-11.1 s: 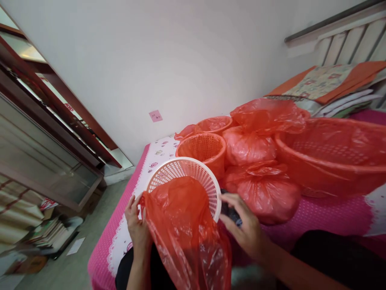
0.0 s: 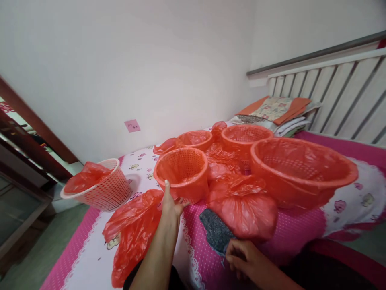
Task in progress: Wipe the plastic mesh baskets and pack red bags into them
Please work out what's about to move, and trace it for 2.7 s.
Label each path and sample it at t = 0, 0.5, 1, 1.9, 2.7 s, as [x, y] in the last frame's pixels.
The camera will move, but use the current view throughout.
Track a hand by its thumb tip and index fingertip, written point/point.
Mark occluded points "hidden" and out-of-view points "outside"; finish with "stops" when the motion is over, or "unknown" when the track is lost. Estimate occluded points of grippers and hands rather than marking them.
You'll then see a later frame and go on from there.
pale pink mesh basket: [182, 175] [182, 176] [185, 179] [180, 186] [173, 225]
empty red plastic bag: [182, 170] [181, 170] [184, 179] [180, 186] [188, 197]
left hand: [167, 180]/[171, 188] [166, 184]/[167, 188] [171, 201]/[168, 199] [152, 197]/[148, 202] [169, 208]/[169, 203]
right hand: [224, 256]/[229, 261] [207, 196]/[207, 199] [214, 185]/[205, 193] [206, 189]/[212, 192] [205, 198]/[215, 201]

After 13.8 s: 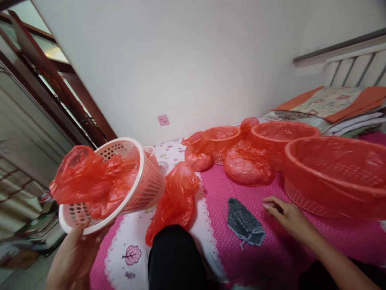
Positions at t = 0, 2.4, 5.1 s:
pale pink mesh basket: [337, 177] [337, 177] [209, 194]
empty red plastic bag: [177, 197] hidden [163, 195]
empty red plastic bag: [338, 168] [338, 168] [208, 197]
right hand: [264, 206]/[262, 204] [277, 197]/[273, 195] [221, 223]/[217, 218]

